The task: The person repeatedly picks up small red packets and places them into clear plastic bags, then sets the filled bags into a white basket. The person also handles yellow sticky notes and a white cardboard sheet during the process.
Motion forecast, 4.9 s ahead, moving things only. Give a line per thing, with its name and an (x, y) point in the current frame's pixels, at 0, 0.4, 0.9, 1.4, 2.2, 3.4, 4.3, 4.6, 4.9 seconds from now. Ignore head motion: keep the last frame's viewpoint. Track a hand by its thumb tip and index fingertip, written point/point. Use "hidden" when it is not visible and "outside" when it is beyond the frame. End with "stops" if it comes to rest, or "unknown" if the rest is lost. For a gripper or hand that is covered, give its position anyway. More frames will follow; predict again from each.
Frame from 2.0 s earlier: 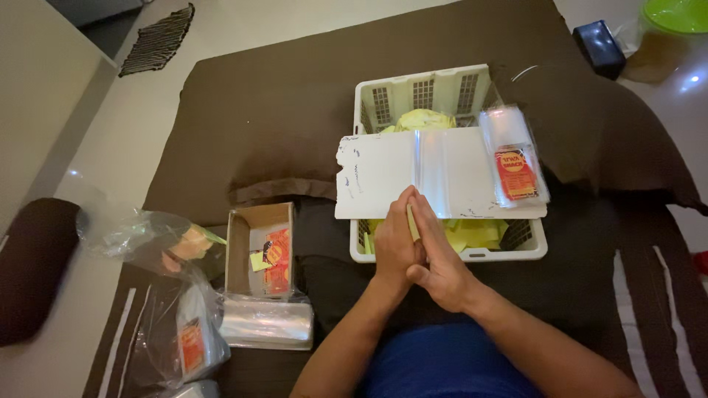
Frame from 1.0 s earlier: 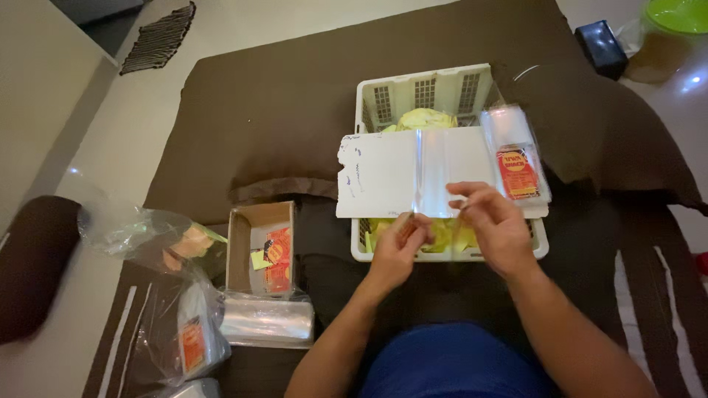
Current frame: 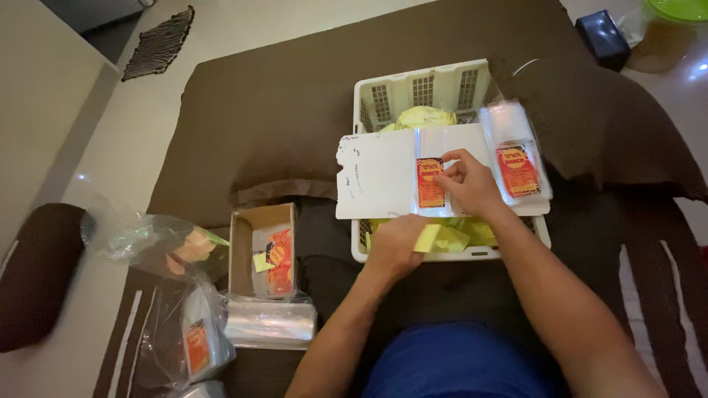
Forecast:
stack of red stickers with yellow backing: (426, 238) (432, 238) (430, 237) (431, 239) (408, 229) (379, 210) (408, 233) (425, 237) (431, 240)
red snack label: (430, 182) (429, 185) (428, 185) (428, 181) (505, 161) (515, 171) stops
clear plastic bag: (433, 170) (433, 170) (433, 170) (427, 164) (503, 143) (509, 154) stops
left hand: (425, 235)/(427, 222) (425, 251)/(429, 233) (421, 252)/(426, 235) (423, 254)/(427, 237) (426, 231)/(431, 226) (399, 212)/(394, 191) (401, 231)/(404, 220) (417, 239)/(427, 220) (423, 254)/(429, 235)
right hand: (437, 179)/(443, 162) (430, 173)/(439, 144) (431, 166)/(439, 138) (417, 138)/(432, 104) (511, 131)/(531, 92) (394, 248)/(397, 206) (435, 172)/(442, 156) (432, 177)/(439, 161) (428, 182)/(436, 154)

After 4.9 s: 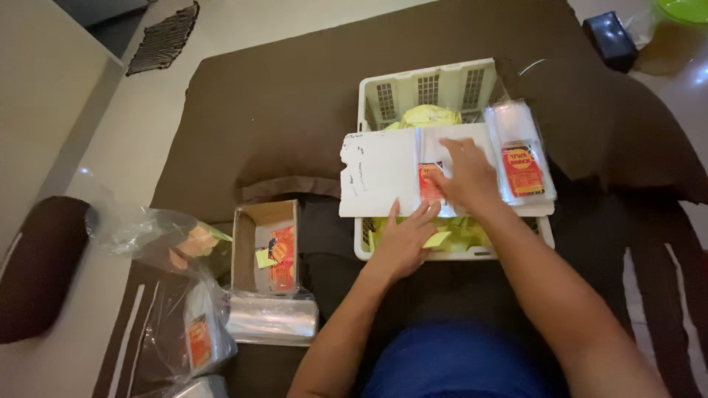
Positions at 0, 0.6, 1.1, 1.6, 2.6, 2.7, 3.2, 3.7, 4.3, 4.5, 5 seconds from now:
stack of red stickers with yellow backing: (436, 239) (432, 246) (404, 214) (402, 209) (407, 230) (405, 231) (439, 238) (433, 241) (432, 242) (431, 242) (398, 215)
red snack label: (431, 185) (463, 166) (513, 166) (521, 172) (521, 172) (521, 172) (521, 172) (521, 172) (521, 172) (521, 172) hidden
clear plastic bag: (435, 170) (463, 151) (509, 149) (515, 154) (515, 154) (515, 154) (515, 154) (515, 154) (515, 154) (515, 154) hidden
red snack label: hidden hidden hidden hidden (445, 172) (437, 177) (430, 182) (429, 188) (429, 184) (438, 174) (511, 171)
clear plastic bag: hidden (433, 172) (433, 172) (433, 172) (433, 172) (433, 172) (433, 172) (433, 172) (430, 170) (439, 157) (507, 153)
left hand: (428, 252)/(434, 234) (429, 250)/(439, 236) (417, 216)/(422, 207) (409, 211)/(401, 181) (405, 242)/(408, 219) (400, 235)/(405, 220) (430, 254)/(433, 235) (425, 256)/(431, 236) (424, 253)/(431, 237) (427, 253)/(438, 234) (412, 217)/(419, 209)
right hand: (434, 180)/(442, 153) (481, 139)/(490, 108) (482, 164)/(501, 142) (401, 253)/(412, 195) (451, 168)/(457, 150) (443, 174)/(450, 155) (435, 182)/(443, 161) (432, 168)/(430, 154) (441, 160)/(451, 126) (456, 145)/(471, 115) (516, 141)/(527, 105)

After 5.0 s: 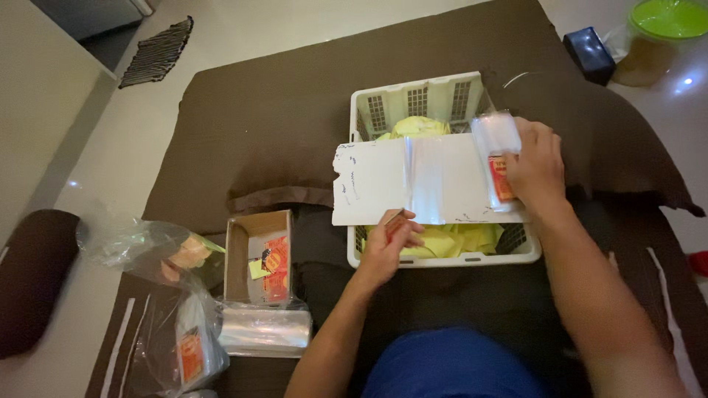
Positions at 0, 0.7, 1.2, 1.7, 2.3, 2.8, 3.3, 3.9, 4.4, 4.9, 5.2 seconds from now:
stack of red stickers with yellow backing: (395, 222) (389, 209) (393, 228) (401, 228) (412, 229) (413, 230) (398, 238) (399, 236) (427, 250) (425, 249) (421, 249)
red snack label: hidden hidden hidden hidden hidden hidden (432, 283) (429, 194) stops
left hand: (409, 224)/(415, 216) (399, 207)/(402, 195) (405, 230)/(410, 225) (421, 250)/(435, 239) (416, 240)/(414, 208) (421, 239)/(409, 203) (412, 243)/(418, 239) (396, 243)/(397, 227) (427, 256)/(430, 244) (426, 255)/(421, 249) (426, 255)/(421, 249)
right hand: (508, 150)/(518, 117) (442, 223)/(446, 185) (422, 258)/(431, 219) (414, 300)/(399, 248) (421, 258)/(422, 216) (412, 276)/(422, 214) (428, 259)/(428, 251) (435, 191)/(442, 172) (425, 193)/(433, 159) (433, 177)/(432, 158) (438, 171)/(452, 142)

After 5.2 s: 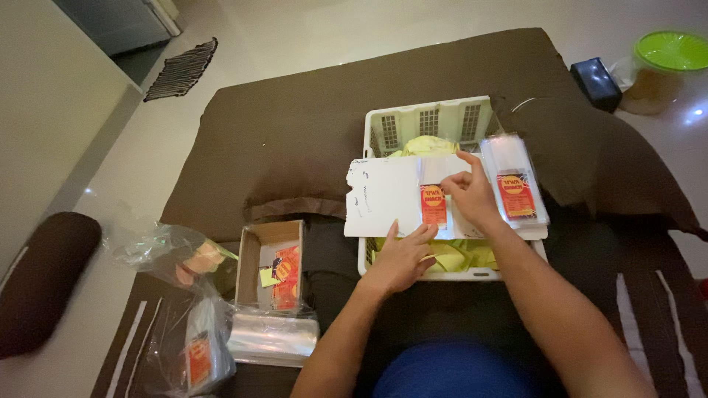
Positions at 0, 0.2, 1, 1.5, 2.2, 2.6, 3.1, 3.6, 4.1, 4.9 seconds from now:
stack of red stickers with yellow backing: (427, 258) (435, 258) (416, 231) (407, 233) (401, 228) (404, 237) (406, 239) (406, 239) (405, 239) (411, 244)
red snack label: (434, 207) (448, 194) (517, 195) stops
clear plastic bag: (435, 195) (448, 183) (512, 179) stops
red snack label: hidden hidden hidden hidden hidden (435, 262) (442, 272) (441, 273) (437, 245) (444, 196)
left hand: (432, 264)/(427, 258) (436, 264)/(443, 250) (427, 238)/(429, 229) (417, 231)/(415, 214) (417, 234)/(412, 211) (419, 238)/(422, 235) (426, 249)/(425, 247) (426, 247)/(425, 245) (416, 244)/(411, 237) (406, 245)/(404, 237)
right hand: (445, 183)/(458, 156) (459, 172)/(472, 147) (434, 235)/(434, 207) (417, 261)/(419, 218) (417, 267)/(420, 229) (448, 247)/(450, 242) (441, 259)/(444, 252) (441, 256)/(442, 251) (455, 237)/(457, 231) (448, 192)/(454, 176)

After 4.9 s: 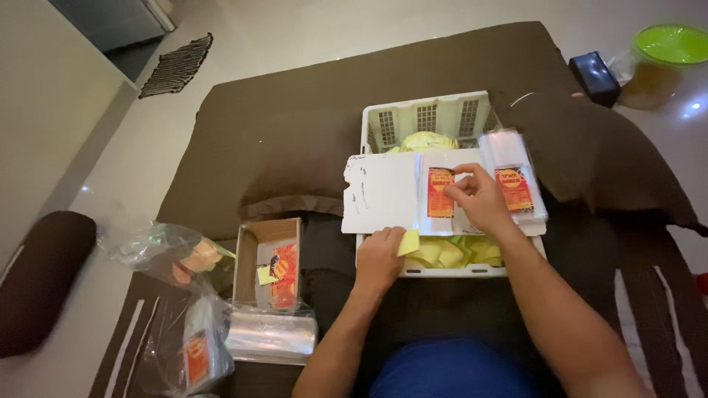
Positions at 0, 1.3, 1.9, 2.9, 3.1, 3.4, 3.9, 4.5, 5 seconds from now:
stack of red stickers with yellow backing: (408, 242) (431, 260) (402, 234) (407, 231) (413, 233) (412, 234) (408, 244) (398, 233) (401, 240)
red snack label: (440, 193) (432, 203) (507, 194) stops
clear plastic bag: (437, 191) (433, 190) (505, 178) stops
left hand: (403, 243)/(401, 235) (435, 265)/(431, 255) (413, 237)/(420, 230) (417, 232)/(408, 206) (420, 235)/(414, 211) (425, 230)/(410, 203) (416, 245)/(421, 229) (414, 234)/(414, 222) (420, 252)/(420, 249)
right hand: (445, 190)/(451, 173) (443, 179)/(462, 149) (507, 172)/(522, 145) (411, 265)/(417, 216) (420, 255)/(418, 214) (401, 276)/(421, 216) (438, 234)/(438, 224) (406, 268)/(411, 229) (436, 260)/(432, 255)

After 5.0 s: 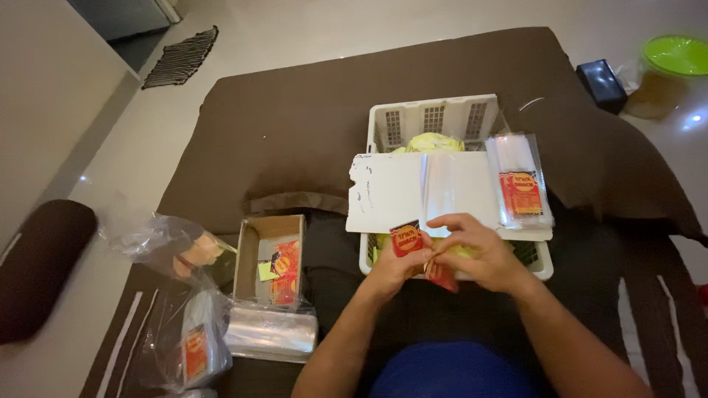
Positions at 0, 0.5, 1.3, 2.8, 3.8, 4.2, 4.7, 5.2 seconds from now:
stack of red stickers with yellow backing: (407, 239) (414, 246) (431, 258) hidden (414, 217) (418, 222) (423, 230) (419, 230)
red snack label: (441, 275) (435, 193) (437, 206) (507, 187) (520, 195) stops
clear plastic bag: (441, 189) (441, 189) (441, 189) (507, 169) (516, 180) stops
left hand: (427, 252)/(426, 248) (405, 252)/(406, 240) (437, 262)/(434, 254) (433, 246)/(432, 237) (418, 223)/(421, 221) (427, 230)/(429, 225) (433, 237)/(423, 207) (430, 238)/(425, 213)
right hand: (443, 260)/(439, 255) (442, 193)/(446, 178) (436, 201)/(448, 166) (519, 155)/(537, 124) (441, 242)/(449, 211) (444, 237)/(449, 212) (427, 264)/(434, 220) (429, 262)/(430, 227)

